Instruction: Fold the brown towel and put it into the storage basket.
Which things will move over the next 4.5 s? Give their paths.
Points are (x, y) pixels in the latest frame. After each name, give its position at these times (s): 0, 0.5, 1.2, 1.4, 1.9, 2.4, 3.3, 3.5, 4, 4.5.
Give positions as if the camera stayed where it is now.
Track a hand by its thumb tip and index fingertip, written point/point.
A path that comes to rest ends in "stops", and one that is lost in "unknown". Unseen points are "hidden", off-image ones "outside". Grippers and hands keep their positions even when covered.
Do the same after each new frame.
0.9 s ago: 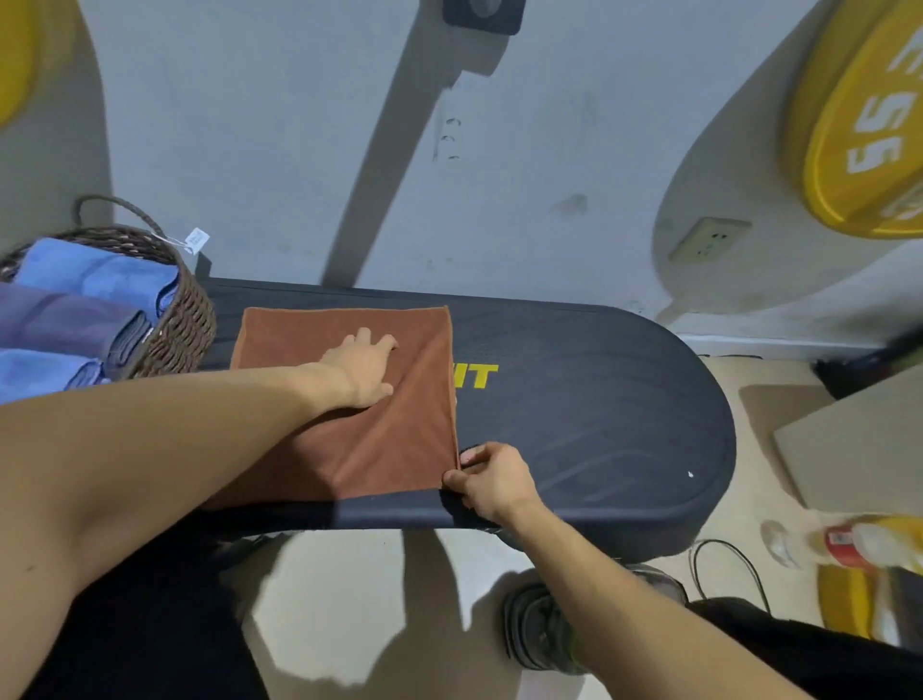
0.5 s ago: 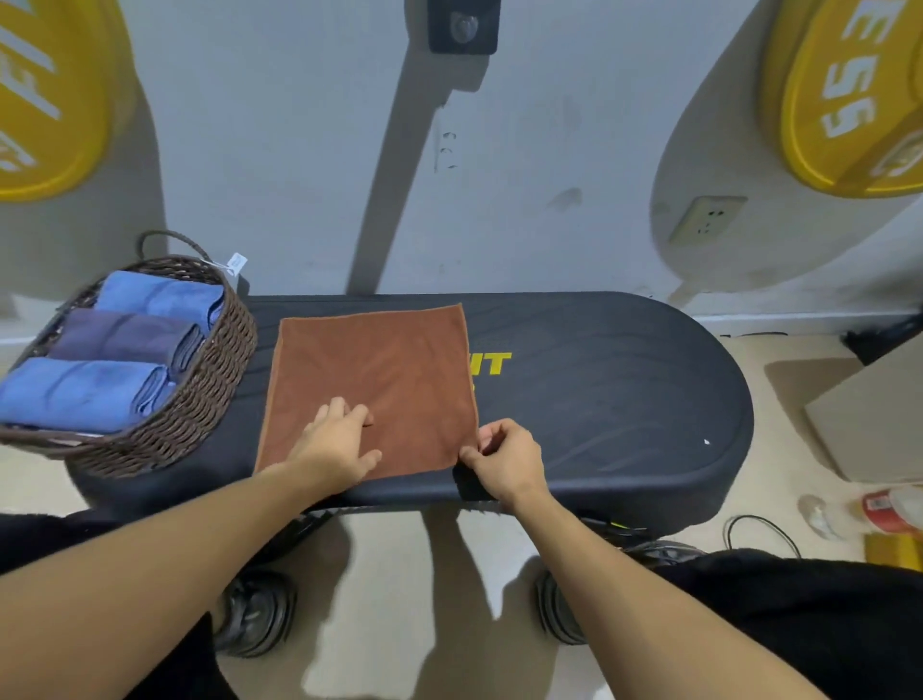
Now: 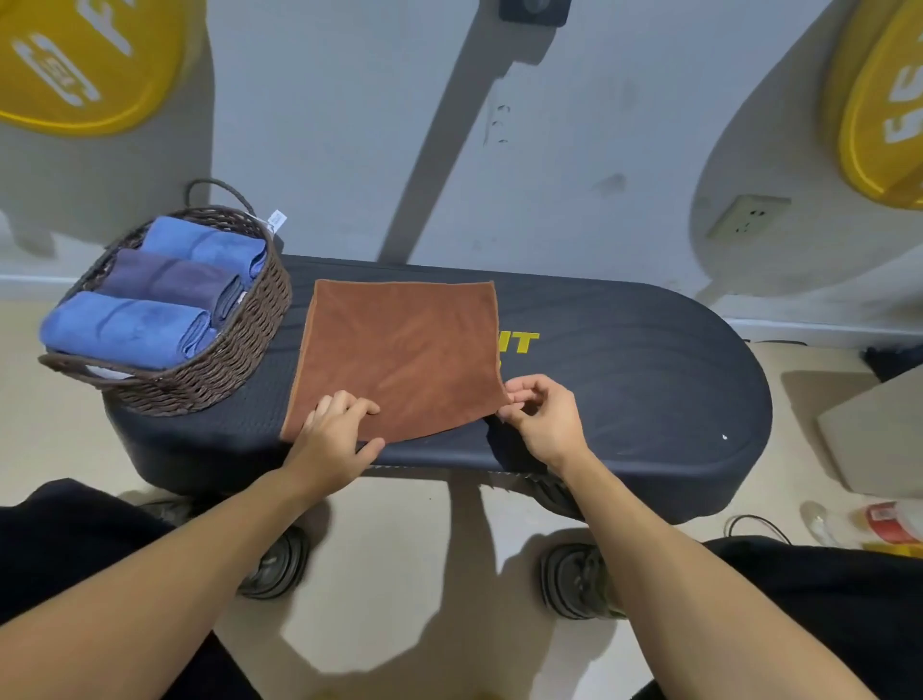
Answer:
brown towel: (401, 358) (401, 360) (404, 356) (399, 363) (422, 423) (415, 417) (417, 426) (410, 427) (416, 425) (416, 419)
left hand: (379, 440)/(375, 414) (356, 439)/(357, 436) (338, 410)/(343, 419) (350, 422)/(349, 420) (344, 481)/(303, 471) (310, 400)/(309, 404) (318, 407)/(305, 419) (311, 407)/(302, 418) (325, 402)/(307, 385) (419, 458)/(425, 412)
right hand: (508, 413)/(507, 395) (503, 417)/(515, 407) (441, 436)/(455, 419) (467, 419)/(471, 427) (487, 436)/(525, 456) (509, 400)/(524, 402) (525, 388)/(527, 390) (519, 381)/(520, 385) (501, 393)/(528, 403) (489, 417)/(504, 418)

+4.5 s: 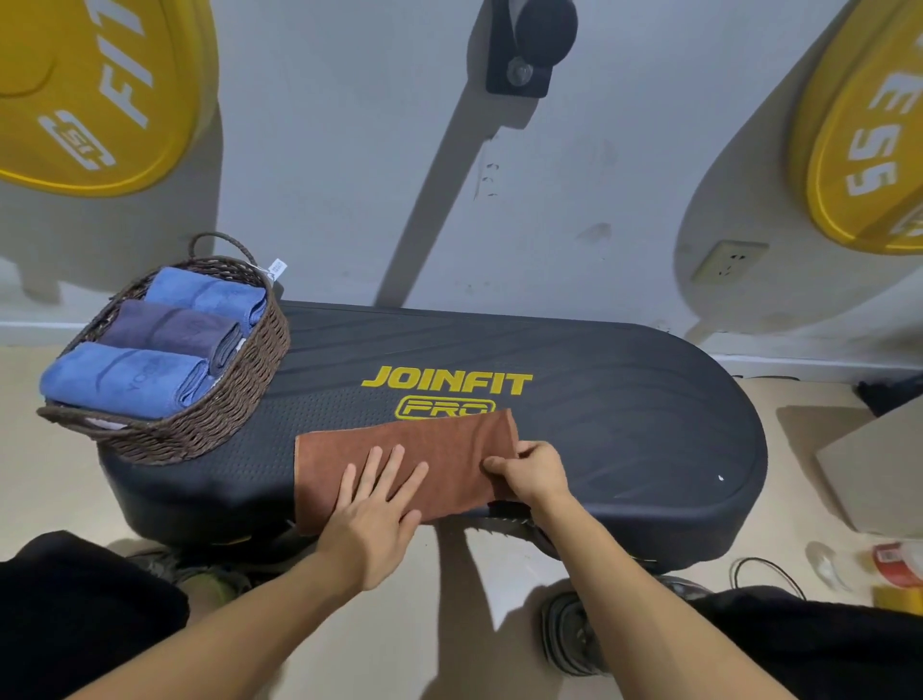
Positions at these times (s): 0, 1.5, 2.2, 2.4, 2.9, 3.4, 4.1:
brown towel: (411, 465) (349, 474) (378, 465) (400, 472) (437, 474) (414, 458) (173, 309)
left hand: (413, 505)/(420, 457) (315, 481)/(285, 485) (375, 470)/(365, 439) (405, 464)/(406, 425) (412, 541)/(424, 503) (394, 448)/(384, 453) (126, 295)/(96, 285)
right hand: (484, 461)/(499, 462) (368, 497)/(371, 464) (384, 476)/(378, 379) (430, 494)/(438, 467) (466, 538)/(455, 480) (428, 443)/(452, 451) (213, 316)/(240, 307)

